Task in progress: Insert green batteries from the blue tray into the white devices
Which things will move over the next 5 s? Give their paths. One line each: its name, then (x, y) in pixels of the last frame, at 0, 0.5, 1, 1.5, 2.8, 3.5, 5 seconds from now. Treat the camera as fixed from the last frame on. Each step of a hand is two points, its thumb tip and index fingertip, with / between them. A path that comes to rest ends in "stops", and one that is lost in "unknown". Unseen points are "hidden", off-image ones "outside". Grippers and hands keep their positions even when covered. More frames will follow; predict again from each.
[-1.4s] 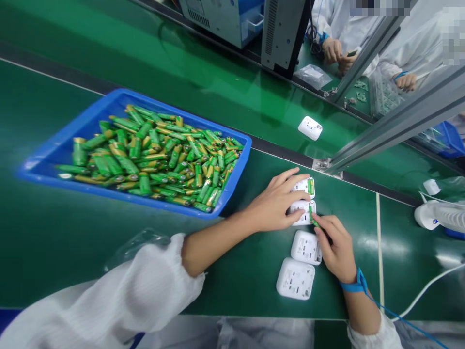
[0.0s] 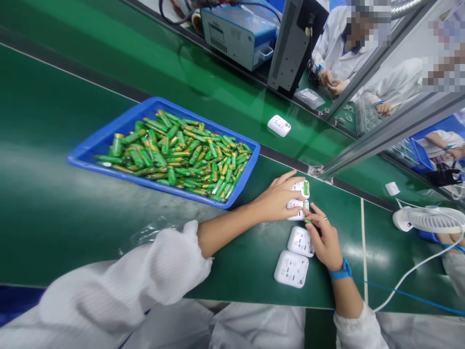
white square device: (299, 189) (299, 189) (299, 189) (299, 189) (299, 189) (299, 189) (361, 228)
white square device: (298, 209) (298, 209) (298, 209) (298, 209) (298, 209) (298, 214) (386, 243)
white square device: (279, 125) (279, 125) (279, 125) (279, 125) (266, 97) hidden hidden
white square device: (392, 189) (392, 189) (392, 189) (392, 189) (366, 176) (345, 241) (345, 241)
green batteries: (308, 219) (313, 211) (306, 206) (304, 206) (289, 208) (298, 201) hidden
left hand: (298, 208)/(303, 204) (301, 219)/(304, 202) (300, 221)/(304, 201) (299, 223)/(302, 201) (268, 104)/(253, 96) (264, 229)/(273, 211) (348, 226)/(352, 232)
right hand: (308, 225)/(302, 223) (314, 211)/(315, 209) (308, 208)/(304, 196) (306, 219)/(303, 204) (350, 172)/(364, 170) (294, 216)/(305, 193) (372, 240)/(364, 229)

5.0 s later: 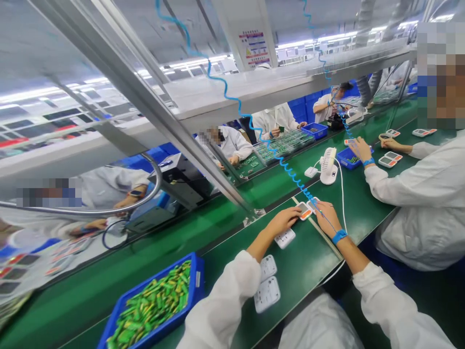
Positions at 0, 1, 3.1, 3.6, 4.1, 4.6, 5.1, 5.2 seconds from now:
white square device: hidden (223, 325) hidden hidden hidden (242, 245) stops
white square device: (285, 238) (265, 247) hidden hidden (247, 260) stops
green batteries: hidden hidden hidden hidden (203, 252) (243, 240) (241, 244) (241, 244)
left hand: (296, 219)/(304, 218) (224, 339)/(227, 312) unknown
right hand: (316, 208)/(310, 206) (270, 248)/(266, 241) (175, 290)/(179, 291) (170, 291)/(174, 290) (198, 257)/(203, 251) (241, 243)/(243, 242) (244, 247)/(239, 247) (244, 248)/(238, 248)

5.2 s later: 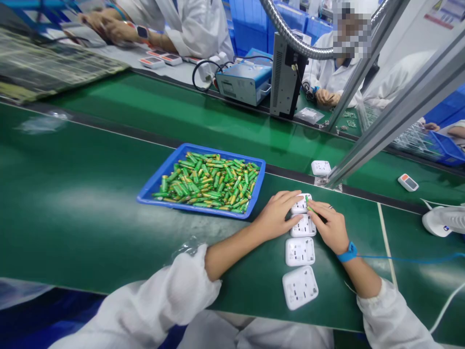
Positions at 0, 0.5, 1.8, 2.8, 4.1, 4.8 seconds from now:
white square device: (302, 204) (302, 204) (308, 206) (399, 235) (414, 241) (414, 241)
white square device: (320, 168) (320, 168) (320, 168) (309, 171) hidden hidden
left hand: (300, 216)/(306, 199) (298, 213)/(305, 201) (299, 210)/(307, 204) (291, 174)/(298, 162) unknown
right hand: (309, 213)/(303, 206) (319, 205)/(315, 197) (303, 210)/(306, 206) (394, 245)/(397, 234) (293, 204)/(284, 194) (230, 188)/(219, 192)

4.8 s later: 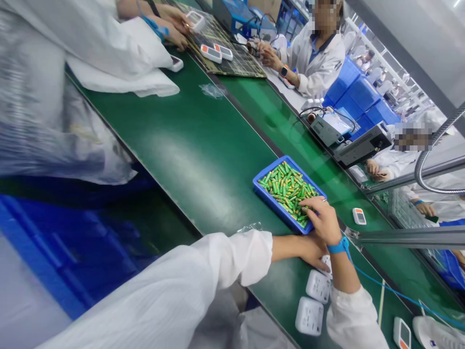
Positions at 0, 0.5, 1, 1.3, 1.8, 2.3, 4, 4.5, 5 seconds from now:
green batteries: (305, 209) (345, 251) (341, 252) (339, 252) (335, 253) (342, 253) hidden hidden hidden
left hand: (327, 268)/(328, 255) (326, 252)/(335, 242) (327, 251)/(334, 241) (327, 251)/(333, 241) (325, 250)/(331, 240) (327, 251)/(332, 241) (331, 241)/(331, 235) unknown
right hand: (306, 208)/(299, 207) (348, 251)/(346, 249) (341, 253)/(338, 251) (340, 254)/(336, 253) (330, 255)/(329, 247) (340, 254)/(342, 243) (300, 216)/(292, 209) (298, 209)/(295, 211) (337, 234)/(328, 228)

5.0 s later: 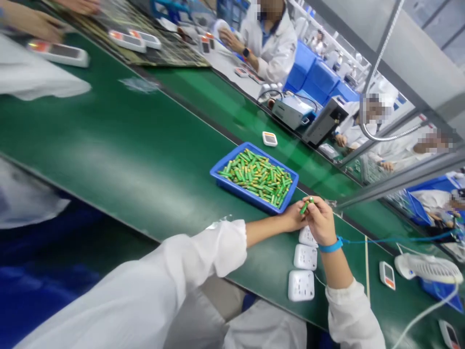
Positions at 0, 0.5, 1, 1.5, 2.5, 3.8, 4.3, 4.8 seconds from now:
green batteries: (306, 206) (326, 239) (319, 239) (324, 239) (319, 238) stops
left hand: (309, 217)/(311, 214) (310, 225)/(316, 215) (308, 241)/(315, 231) (308, 241)/(315, 231) (305, 249)/(315, 231) (306, 247)/(318, 231) (307, 248)/(318, 231) (313, 239)/(322, 221)
right hand: (308, 203)/(301, 201) (326, 240)/(324, 237) (318, 246)/(313, 239) (324, 243)/(319, 234) (321, 245)/(315, 236) (321, 239)/(316, 230) (328, 248)/(318, 234) (286, 196)/(283, 190)

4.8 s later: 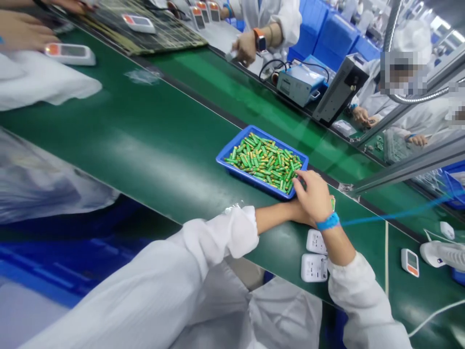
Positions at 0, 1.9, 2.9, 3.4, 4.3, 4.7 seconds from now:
white square device: (325, 203) (325, 203) (315, 199) stops
white square device: hidden (313, 139) (340, 214) (340, 215) (341, 218) (342, 218)
left hand: (325, 223)/(335, 205) (316, 150)/(322, 140) (336, 222)/(341, 207) (336, 223)/(342, 208) stops
right hand: (294, 181)/(291, 175) (353, 215)/(349, 213) (354, 218)/(350, 215) (352, 223)/(347, 218) (353, 220)/(354, 216) (358, 219)/(354, 216)

